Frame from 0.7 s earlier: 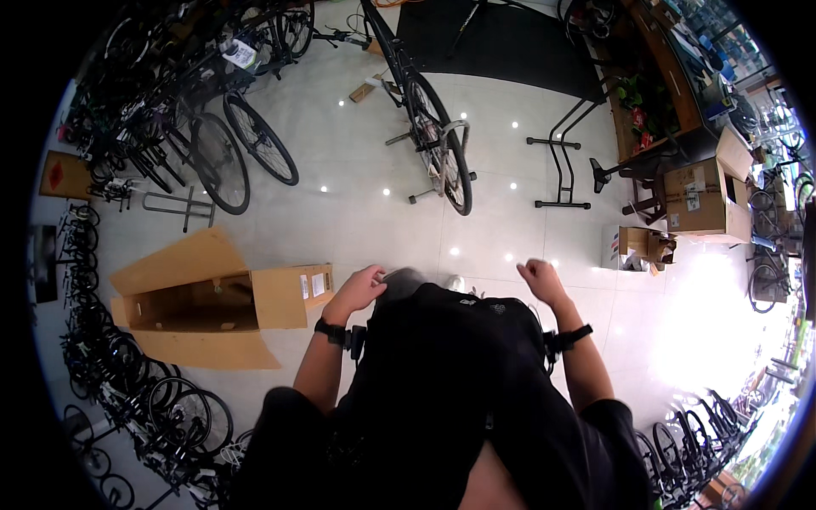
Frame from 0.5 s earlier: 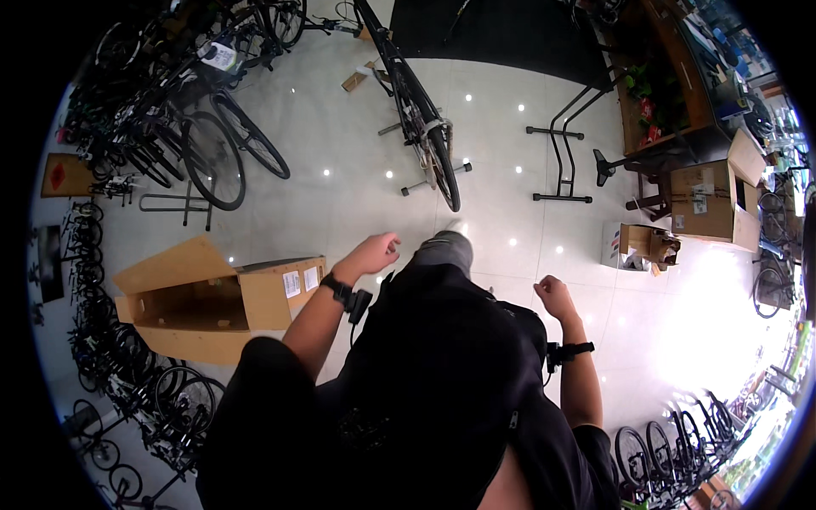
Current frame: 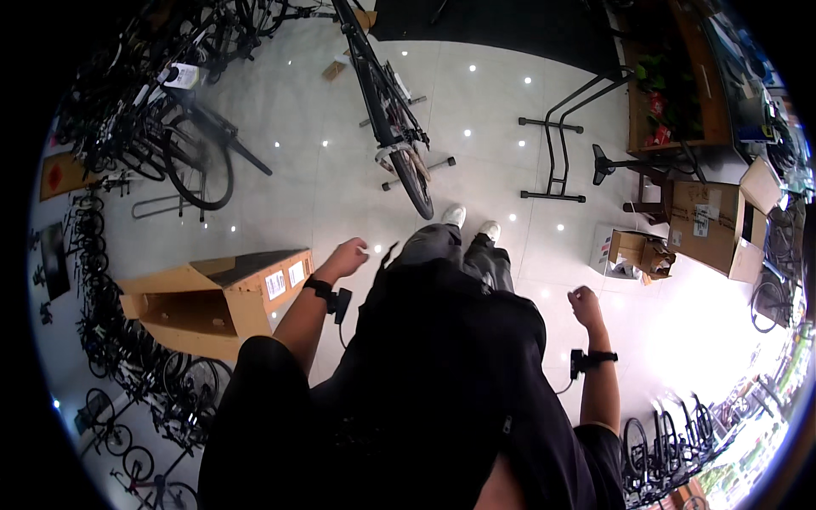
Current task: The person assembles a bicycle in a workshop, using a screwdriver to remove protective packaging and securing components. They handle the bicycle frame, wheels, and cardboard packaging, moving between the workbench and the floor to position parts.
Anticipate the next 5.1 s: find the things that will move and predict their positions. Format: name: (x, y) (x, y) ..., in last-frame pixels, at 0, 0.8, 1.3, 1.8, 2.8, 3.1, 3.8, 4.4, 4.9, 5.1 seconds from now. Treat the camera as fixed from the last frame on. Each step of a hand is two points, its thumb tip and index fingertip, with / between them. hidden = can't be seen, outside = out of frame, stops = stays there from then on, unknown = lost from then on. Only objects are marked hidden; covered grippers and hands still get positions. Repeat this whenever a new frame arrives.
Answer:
black-handled scissors: hidden hidden hidden hidden hidden (772, 122) hidden hidden outside outside
left hand: (366, 256)/(364, 246) (413, 238)/(408, 237) (431, 77)/(428, 81) (462, 3)/(460, 7) outside outside outside outside (631, 17)/(630, 16) (628, 36)/(627, 43)
right hand: (569, 293)/(574, 296) (573, 208)/(577, 207) (635, 137)/(634, 148) (647, 100)/(643, 107) unknown

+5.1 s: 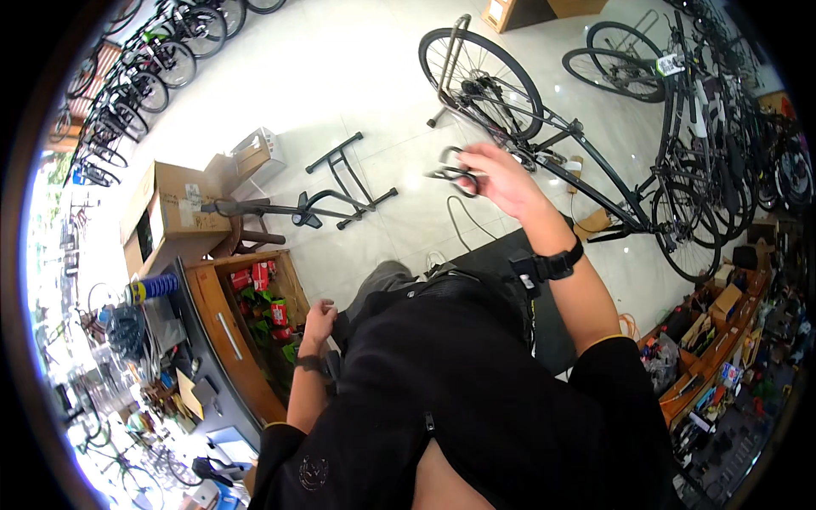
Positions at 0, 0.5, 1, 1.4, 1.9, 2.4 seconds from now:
black-handled scissors: (454, 172) (619, 231) (560, 194) (558, 167) (501, 167) hidden
left hand: (334, 310)/(332, 304) (352, 217)/(351, 213) (394, 94)/(395, 93) (444, 41)/(454, 36) (464, 33)/(467, 29) (456, 23)/(457, 24)
right hand: (468, 157)/(463, 159) (623, 229)/(619, 229) (568, 197)/(563, 194) (554, 170)/(555, 168) (497, 161)/(499, 177) (482, 167)/(488, 171)

